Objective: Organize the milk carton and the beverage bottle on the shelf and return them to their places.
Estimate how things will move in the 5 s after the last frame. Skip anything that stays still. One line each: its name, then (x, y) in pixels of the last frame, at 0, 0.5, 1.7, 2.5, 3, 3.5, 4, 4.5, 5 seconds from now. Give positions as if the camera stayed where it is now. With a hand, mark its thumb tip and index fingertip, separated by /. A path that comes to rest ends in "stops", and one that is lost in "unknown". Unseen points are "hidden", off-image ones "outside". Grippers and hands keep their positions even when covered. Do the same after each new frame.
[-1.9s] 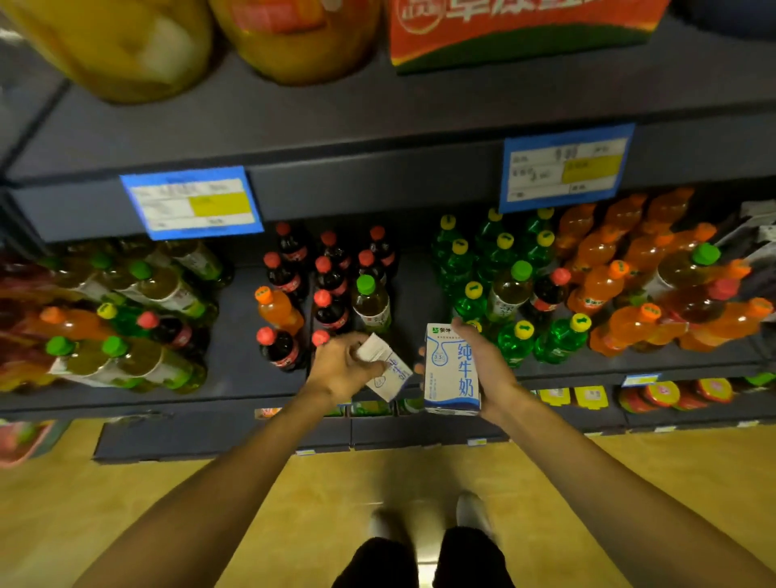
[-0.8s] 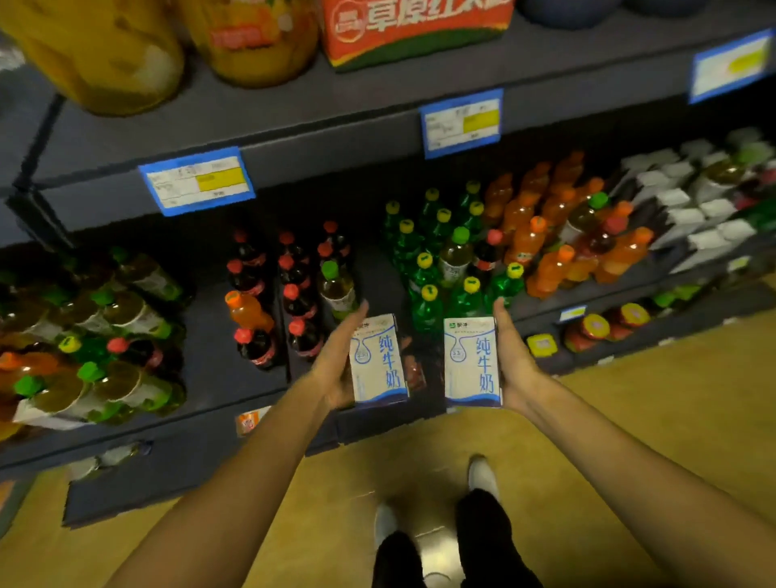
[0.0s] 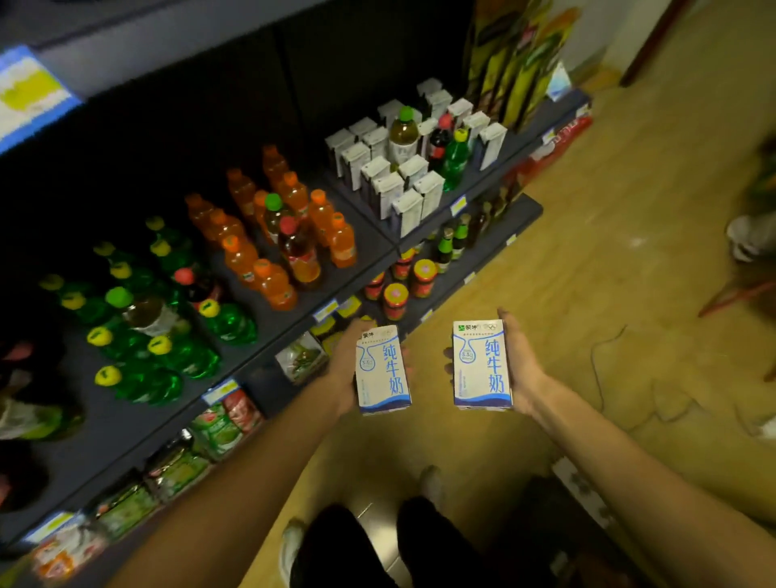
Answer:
white and blue milk carton: (382, 370) (444, 267) (495, 147) (491, 146) (495, 184) (497, 189) (513, 144) (503, 129) (483, 149)
white and blue milk carton: (481, 364) (521, 256) (541, 123) (521, 110) (475, 133) (462, 161) (497, 102) (497, 102) hidden
green Sprite bottle with yellow cap: (455, 160) (455, 160) (455, 160) (467, 142) (470, 176) (474, 177) (495, 144) (500, 143) (498, 120)
left hand: (374, 325)/(394, 346) (446, 227)/(455, 250) (487, 120)/(476, 126) (483, 120)/(494, 133) (480, 147)/(487, 170) (486, 153)/(483, 171) (488, 126)/(514, 118) (496, 92)/(493, 119) (466, 121)/(474, 134)
right hand: (494, 312)/(455, 343) (526, 216)/(494, 248) (529, 97)/(514, 132) (505, 101)/(503, 112) (473, 147)/(462, 136) (462, 175)/(449, 159) (487, 116)/(475, 143) (498, 102)/(485, 139) (485, 90)/(492, 112)

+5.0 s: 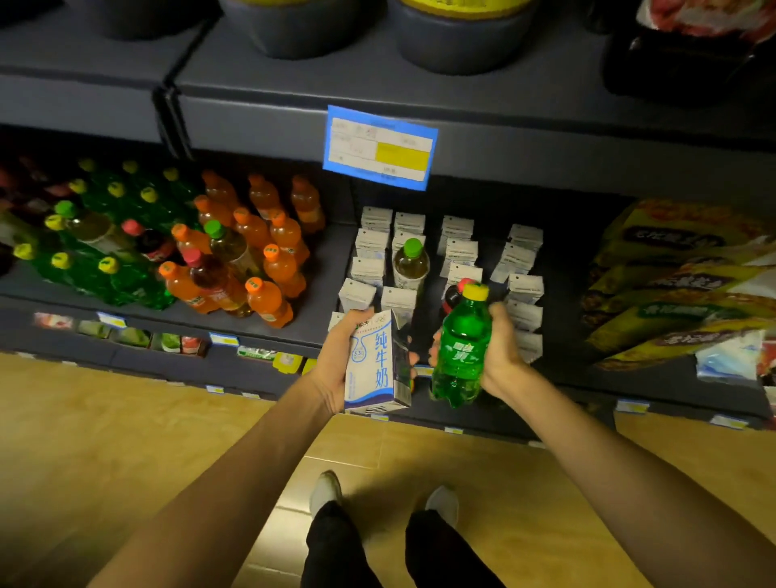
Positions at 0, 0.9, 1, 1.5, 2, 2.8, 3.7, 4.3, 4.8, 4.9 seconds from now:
white and blue milk carton: (376, 363) outside outside outside outside outside outside outside stops
green Sprite bottle with yellow cap: (462, 346) (29, 373) outside outside outside (22, 265) (26, 271) stops
left hand: (379, 318)/(399, 336) outside outside outside outside outside outside outside outside outside
right hand: (486, 301)/(441, 334) (14, 321)/outside outside outside outside outside/(9, 244) (35, 223)/(59, 221) (108, 231)/(135, 217) (131, 244)/(150, 232) (129, 240)/(150, 233)

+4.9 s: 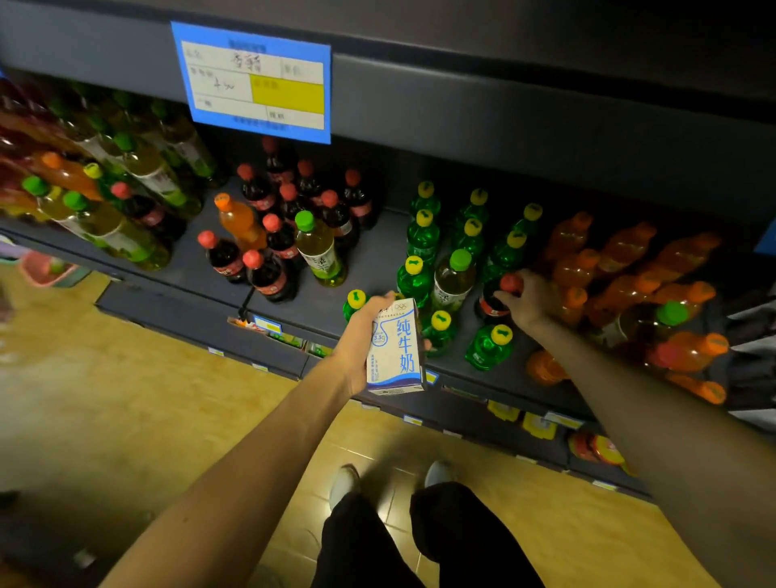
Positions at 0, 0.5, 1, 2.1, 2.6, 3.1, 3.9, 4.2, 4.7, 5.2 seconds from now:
white and blue milk carton: (395, 347) (416, 337) (354, 348) (217, 354) (240, 337) (287, 345) (390, 373) (435, 382) (416, 370) (401, 364)
green Sprite bottle with yellow cap: (356, 306) (356, 306) (356, 306) (356, 306) (356, 306) (358, 316) (494, 293) (542, 286) (511, 289) (494, 304)
small cola bottle with red cap: (497, 298) (547, 269) (458, 311) (303, 284) stops
left hand: (399, 299)/(415, 324) (418, 289)/(435, 316) (357, 297)/(377, 322) (216, 317)/(226, 337) (243, 299)/(246, 319) (291, 304)/(304, 326) (399, 323)/(411, 349) (445, 330)/(460, 355) (417, 320)/(436, 346) (402, 318)/(418, 341)
right hand: (494, 294)/(511, 285) (598, 229)/(618, 223) (459, 226)/(465, 250) (286, 270)/(305, 267) (300, 254)/(328, 251) (352, 315)/(359, 297) (522, 266)/(537, 259) (567, 261)/(587, 249) (509, 268)/(529, 262) (488, 300)/(507, 290)

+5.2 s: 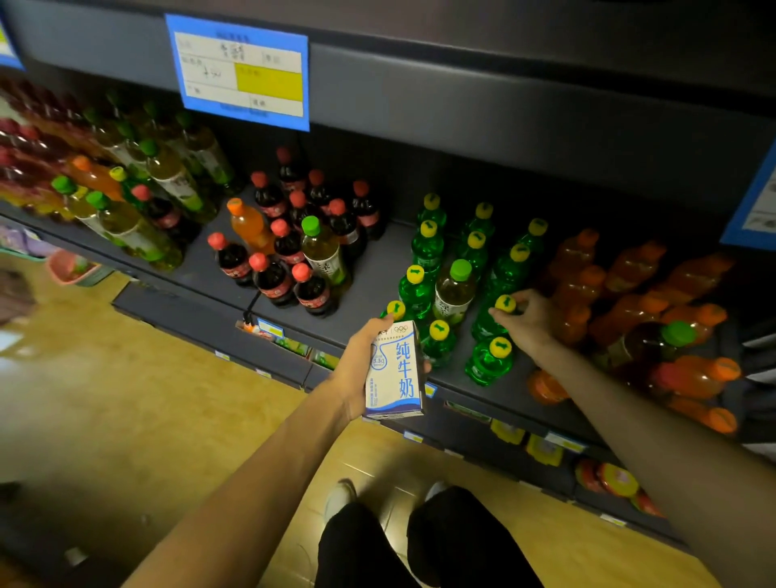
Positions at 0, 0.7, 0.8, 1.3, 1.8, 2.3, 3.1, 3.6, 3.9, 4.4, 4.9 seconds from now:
white and blue milk carton: (394, 370) (410, 406) (427, 428) outside outside outside outside outside outside outside outside
left hand: (398, 324)/(412, 348) (431, 350)/(437, 383) (449, 370)/(458, 408) (738, 554)/outside outside outside outside outside outside outside outside
right hand: (489, 312)/(508, 303) (518, 333)/(525, 332) (512, 353)/(510, 359) (759, 555)/(674, 553) outside outside outside outside outside outside outside

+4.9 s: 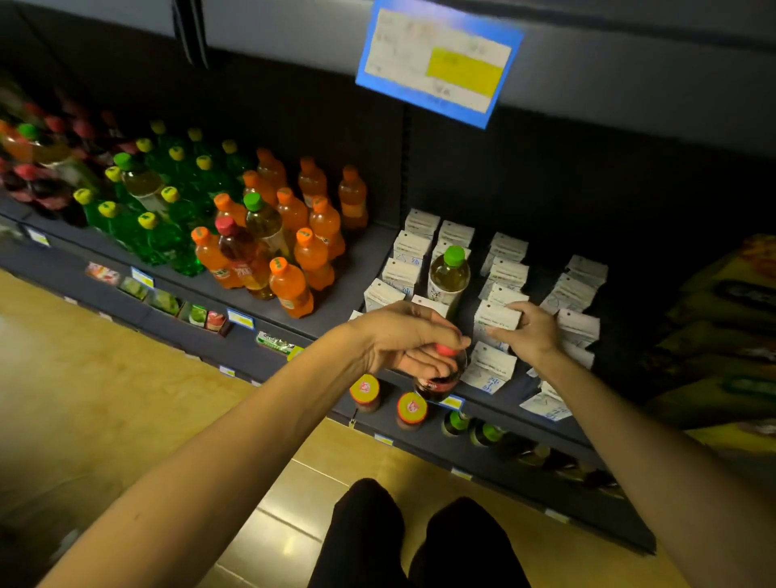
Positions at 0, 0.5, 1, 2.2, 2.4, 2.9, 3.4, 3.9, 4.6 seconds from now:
small cola bottle with red cap: (439, 370) (444, 372) (449, 376) (451, 330) (447, 335) (366, 352) (317, 352) (309, 330) (365, 341)
green tea bottle with green cap: (447, 276) (447, 276) (447, 276) (447, 276) (447, 276) (447, 276) (451, 275) (456, 275) (500, 274)
left hand: (467, 345)/(463, 338) (468, 351)/(462, 350) (478, 358)/(472, 345) (433, 264)/(457, 291) (447, 277)/(458, 307) (370, 312)/(380, 327) (302, 313)/(323, 332) (293, 294)/(310, 309) (381, 300)/(392, 321)
right hand: (484, 337)/(504, 315) (502, 350)/(515, 321) (482, 340)/(479, 326) (488, 324)/(427, 376) (481, 330)/(419, 383) (481, 303)/(464, 337) (431, 287)/(472, 275) (427, 285)/(462, 270) (499, 251)/(512, 234)

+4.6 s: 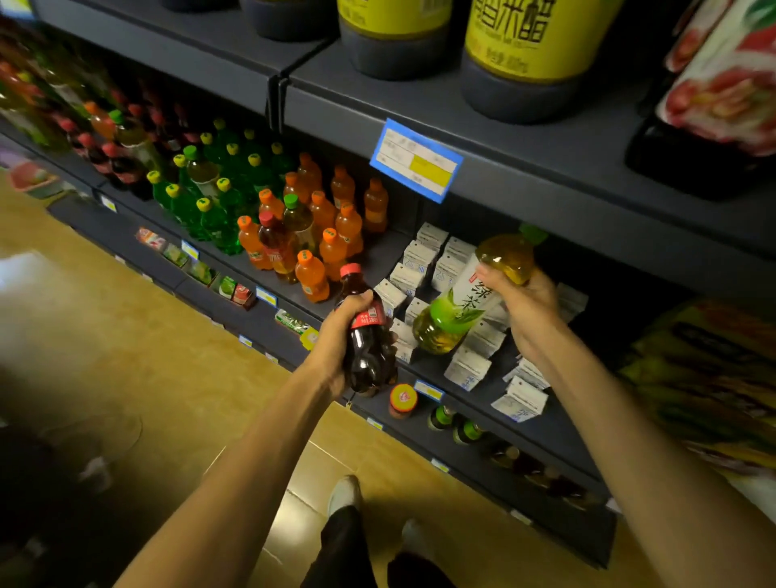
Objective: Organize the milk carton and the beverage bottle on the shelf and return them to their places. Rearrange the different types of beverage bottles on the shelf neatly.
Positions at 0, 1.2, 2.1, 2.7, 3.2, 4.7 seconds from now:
small cola bottle with red cap: (365, 329) (128, 437) outside outside outside outside
green tea bottle with green cap: (475, 291) (256, 401) (21, 250) outside outside outside
left hand: (377, 298)/(386, 316) (79, 376)/(162, 396) outside outside outside outside
right hand: (473, 274)/(486, 262) (229, 306)/(218, 363) outside/(15, 240) outside outside outside/(41, 146)

